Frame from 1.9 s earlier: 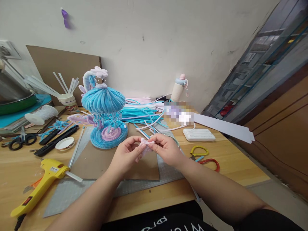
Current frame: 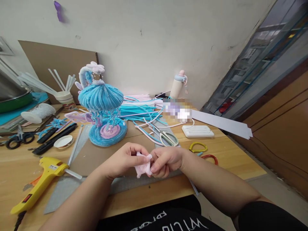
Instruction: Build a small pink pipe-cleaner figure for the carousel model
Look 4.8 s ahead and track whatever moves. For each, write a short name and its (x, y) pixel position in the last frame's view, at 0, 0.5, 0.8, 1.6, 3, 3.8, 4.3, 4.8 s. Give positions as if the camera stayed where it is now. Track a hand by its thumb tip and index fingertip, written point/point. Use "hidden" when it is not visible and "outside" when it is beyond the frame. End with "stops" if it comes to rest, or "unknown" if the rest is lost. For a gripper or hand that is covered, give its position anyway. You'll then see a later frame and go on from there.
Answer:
small pink pipe-cleaner figure: (143, 166) (143, 154) (142, 152) (139, 148) (140, 143) stops
left hand: (152, 160)/(151, 164) (146, 144)/(145, 146) (143, 141)/(143, 143) (141, 138)/(141, 143) (141, 139)/(141, 138) (144, 141)/(143, 141) (141, 139)/(141, 139) (141, 138)/(141, 141)
right hand: (154, 172)/(152, 177) (152, 157)/(153, 159) (154, 152)/(154, 153) (147, 144)/(151, 145) (149, 140)/(147, 142) (147, 142)/(148, 144) (147, 141)/(148, 143) (144, 144)/(146, 149)

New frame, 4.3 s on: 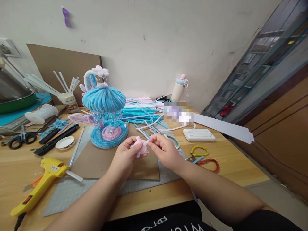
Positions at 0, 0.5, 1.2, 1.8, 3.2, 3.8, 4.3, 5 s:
small pink pipe-cleaner figure: (141, 147) (140, 148) (145, 160) (142, 154) (144, 149) (142, 149) (146, 150) (144, 155)
left hand: (143, 142)/(142, 141) (143, 141)/(143, 144) (151, 162)/(151, 163) (149, 149)/(145, 154) (145, 145)/(142, 145) (144, 142)/(141, 145) (148, 146)/(147, 146) (147, 148)/(147, 153)
right hand: (149, 144)/(150, 146) (146, 147)/(148, 152) (150, 167)/(150, 166) (150, 148)/(148, 152) (150, 146)/(150, 148) (152, 144)/(152, 148) (150, 147)/(150, 149) (152, 150)/(150, 150)

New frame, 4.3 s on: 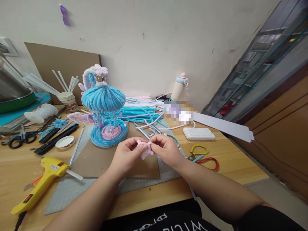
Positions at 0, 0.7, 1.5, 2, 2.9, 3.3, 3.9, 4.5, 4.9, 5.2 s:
small pink pipe-cleaner figure: (145, 149) (143, 153) (144, 150) (142, 148) (140, 143) (141, 145) (146, 149) (145, 143) (145, 145) (145, 146)
left hand: (147, 145)/(146, 145) (147, 147)/(147, 152) (148, 148)/(146, 146) (148, 149)/(147, 149) (146, 145)/(144, 144) (148, 147)/(145, 148) (145, 143)/(142, 144) (143, 141)/(143, 146) (144, 144)/(143, 149) (144, 145)/(142, 149)
right hand: (150, 146)/(150, 147) (151, 149)/(150, 149) (148, 146)/(151, 148) (152, 148)/(152, 152) (153, 146)/(149, 145) (149, 146)/(152, 152) (151, 137)/(152, 144) (146, 141)/(147, 145) (147, 143)/(146, 144) (146, 144)/(146, 146)

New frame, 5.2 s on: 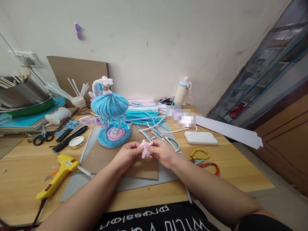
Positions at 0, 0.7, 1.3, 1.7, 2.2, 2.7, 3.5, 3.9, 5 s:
small pink pipe-cleaner figure: (145, 149) (143, 147) (143, 151) (145, 147) (145, 150) (144, 140) (145, 144) (143, 145) (146, 142)
left hand: (144, 148)/(142, 151) (144, 144)/(144, 147) (145, 149)/(146, 151) (144, 144)/(144, 148) (144, 147)/(141, 152) (139, 138)/(143, 140) (144, 141)/(142, 146) (142, 143)/(139, 148) (145, 145)/(145, 147)
right hand: (146, 147)/(146, 149) (147, 143)/(148, 147) (147, 148)/(149, 151) (147, 143)/(147, 146) (148, 149)/(149, 151) (149, 140)/(147, 142) (148, 139)/(147, 145) (147, 144)/(147, 148) (147, 143)/(144, 143)

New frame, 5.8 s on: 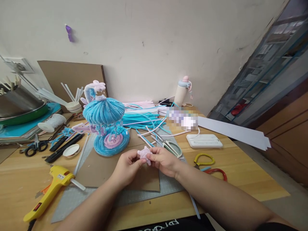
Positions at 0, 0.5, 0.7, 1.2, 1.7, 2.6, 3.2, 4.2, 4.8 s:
left hand: (148, 159)/(147, 161) (144, 152)/(143, 153) (142, 151)/(142, 154) (143, 158)/(139, 160) (143, 152)/(143, 151) (145, 155)/(144, 151) (144, 156)/(145, 152) (147, 159)/(147, 156) (145, 157)/(146, 154)
right hand: (147, 155)/(145, 156) (146, 158)/(147, 156) (149, 151)/(146, 152) (146, 158)/(146, 157) (148, 151)/(145, 152) (148, 151)/(148, 150) (149, 151)/(148, 152) (149, 151)/(149, 153) (150, 150)/(147, 151)

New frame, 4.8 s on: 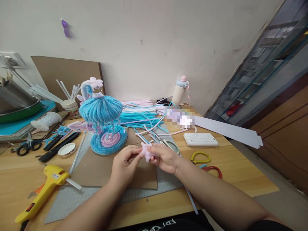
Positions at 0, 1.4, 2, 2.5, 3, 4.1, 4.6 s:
small pink pipe-cleaner figure: (147, 152) (146, 152) (144, 152) (144, 154) (141, 145) (142, 154) (142, 152)
right hand: (147, 148)/(144, 150) (145, 149)/(146, 153) (145, 151)/(145, 152) (145, 154)/(145, 153) (145, 150)/(143, 148) (143, 156)/(144, 156) (144, 153)/(142, 151)

